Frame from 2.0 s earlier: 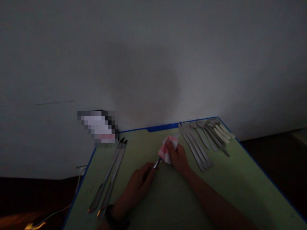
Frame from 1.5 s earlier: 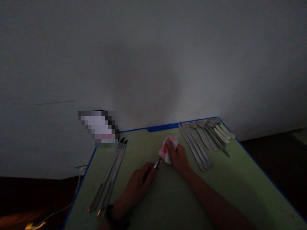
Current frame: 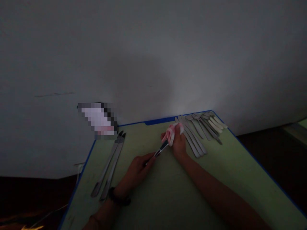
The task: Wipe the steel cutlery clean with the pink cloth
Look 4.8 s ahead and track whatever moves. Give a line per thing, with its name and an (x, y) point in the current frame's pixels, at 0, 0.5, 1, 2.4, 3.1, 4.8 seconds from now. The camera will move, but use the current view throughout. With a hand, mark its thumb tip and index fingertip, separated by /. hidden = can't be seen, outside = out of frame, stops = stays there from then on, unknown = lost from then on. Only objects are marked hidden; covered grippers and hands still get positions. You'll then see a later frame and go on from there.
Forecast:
left hand: (155, 159)/(160, 155) (156, 155)/(159, 159) (156, 158)/(156, 157) (159, 161)/(158, 158) (159, 160)/(157, 159) (158, 160)/(157, 166)
right hand: (179, 127)/(166, 134) (176, 127)/(165, 134) (178, 126)/(172, 129) (173, 129)/(167, 131) (171, 129)/(165, 131) unknown

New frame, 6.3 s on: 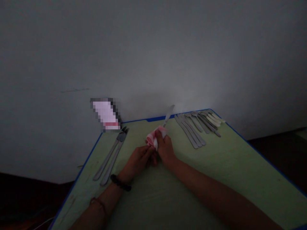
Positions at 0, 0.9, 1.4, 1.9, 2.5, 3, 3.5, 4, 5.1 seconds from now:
pink and white cloth: (154, 137) hidden hidden (144, 128) stops
steel table knife: (162, 129) (163, 136) (157, 126) (161, 127) (178, 130) (181, 134) (185, 129) (182, 133) (182, 133)
steel table knife: (116, 155) (116, 155) (116, 155) (116, 155) (116, 155) (116, 155) (116, 155) (116, 155) (132, 146)
left hand: (155, 147)/(155, 160) (158, 149)/(156, 156) (150, 143)/(149, 152) (154, 144)/(155, 152) (177, 140)/(174, 148) (178, 137)/(175, 128) (183, 134)/(179, 125) (176, 138)/(175, 130) (141, 159)/(139, 148)

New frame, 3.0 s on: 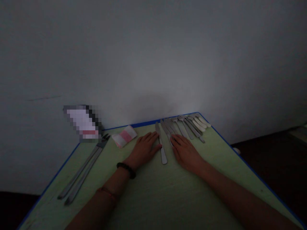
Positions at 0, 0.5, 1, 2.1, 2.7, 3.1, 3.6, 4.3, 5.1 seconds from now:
pink and white cloth: (124, 136) (124, 136) (124, 136) (124, 138) (138, 143) (134, 139) (137, 144) (152, 128) (145, 137)
steel table knife: (161, 143) (166, 137) (160, 143) stops
steel table knife: (90, 167) (90, 167) (90, 167) (110, 157) (121, 146) (124, 144) (129, 144) (127, 153) (130, 147)
left hand: (161, 145)/(160, 135) (167, 142)/(164, 132) (159, 146)/(159, 137) (118, 172)/(118, 158) (125, 159)/(127, 147) (126, 154)/(126, 144) (127, 156)/(133, 146) (122, 163)/(122, 164) (131, 155)/(132, 159)
right hand: (174, 148)/(169, 139) (174, 149)/(169, 139) (174, 147)/(170, 136) (128, 146)/(123, 133) (141, 149)/(140, 142) (142, 146)/(139, 135) (139, 153)/(139, 139) (157, 130)/(156, 126) (147, 139)/(145, 137)

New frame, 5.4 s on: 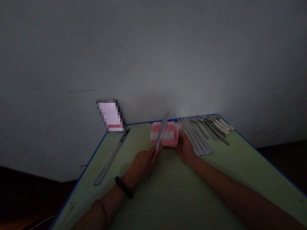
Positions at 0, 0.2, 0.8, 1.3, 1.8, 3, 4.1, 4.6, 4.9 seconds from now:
pink and white cloth: (166, 134) (168, 133) (170, 132) (170, 131) (174, 131) (170, 136) (167, 137) (188, 122) (179, 125)
steel table knife: (159, 141) (160, 140) (168, 143) (169, 135) (175, 133) (171, 140) (171, 137) (174, 145) (173, 141)
left hand: (160, 151)/(159, 155) (160, 151)/(158, 156) (164, 158)/(161, 160) (161, 152)/(162, 151) (163, 154)/(165, 150) (166, 162)/(160, 171) (165, 154)/(165, 159) (167, 159)/(163, 166) (165, 155)/(160, 165)
right hand: (178, 131)/(169, 133) (177, 131)/(169, 133) (173, 132)/(169, 132) (172, 133)/(169, 132) (182, 128)/(177, 131) (172, 134)/(168, 139) (168, 137)/(166, 148) (193, 117)/(181, 120) (185, 123)/(172, 130)

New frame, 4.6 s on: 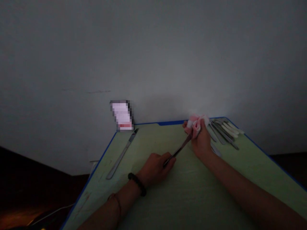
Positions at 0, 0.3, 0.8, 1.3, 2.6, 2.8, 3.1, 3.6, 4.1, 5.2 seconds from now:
pink and white cloth: (196, 125) (187, 127) (182, 130) (200, 120) (202, 117) (194, 124) (176, 138) (202, 116) (198, 121) (174, 144)
steel table knife: (181, 147) (181, 142) (178, 137) (185, 140) (185, 141) (184, 141) (179, 139) (184, 139) (189, 134) (184, 137)
left hand: (174, 159)/(170, 166) (172, 156)/(167, 165) (166, 146)/(168, 154) (173, 154)/(169, 164) (173, 151)/(165, 167) (173, 150)/(164, 167) (172, 148)/(165, 163) (169, 149)/(174, 159) (168, 153)/(169, 160) (174, 155)/(172, 158)
right hand: (202, 120)/(189, 122) (193, 126)/(180, 132) (187, 127)/(185, 127) (204, 112)/(201, 115) (215, 107)/(198, 111) (204, 116)/(189, 122) (184, 130)/(178, 140) (217, 106)/(200, 110) (208, 114)/(194, 119) (179, 138)/(176, 148)

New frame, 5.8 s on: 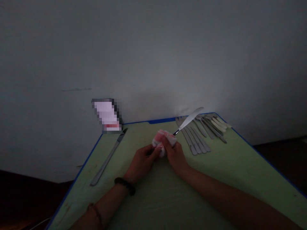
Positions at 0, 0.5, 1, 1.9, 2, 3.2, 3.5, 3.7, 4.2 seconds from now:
pink and white cloth: (163, 141) (163, 143) (188, 119) (178, 127) (184, 122) (188, 118) (184, 121) (172, 132) (176, 131)
steel table knife: (177, 132) (175, 133) (178, 140) (174, 138) stops
left hand: (161, 148)/(158, 157) (161, 149)/(158, 157) (164, 160)/(157, 172) (164, 158)/(163, 156) (163, 158)/(163, 154) (162, 152)/(165, 166) (163, 153)/(164, 167) (163, 152)/(163, 167) (165, 156)/(169, 161)
right hand: (164, 138)/(161, 145) (165, 137)/(162, 146) (198, 110)/(191, 113) (186, 119)/(179, 129) (191, 115)/(183, 124) (201, 109)/(186, 115) (193, 115)/(180, 124) (180, 126)/(174, 140) (183, 123)/(174, 132)

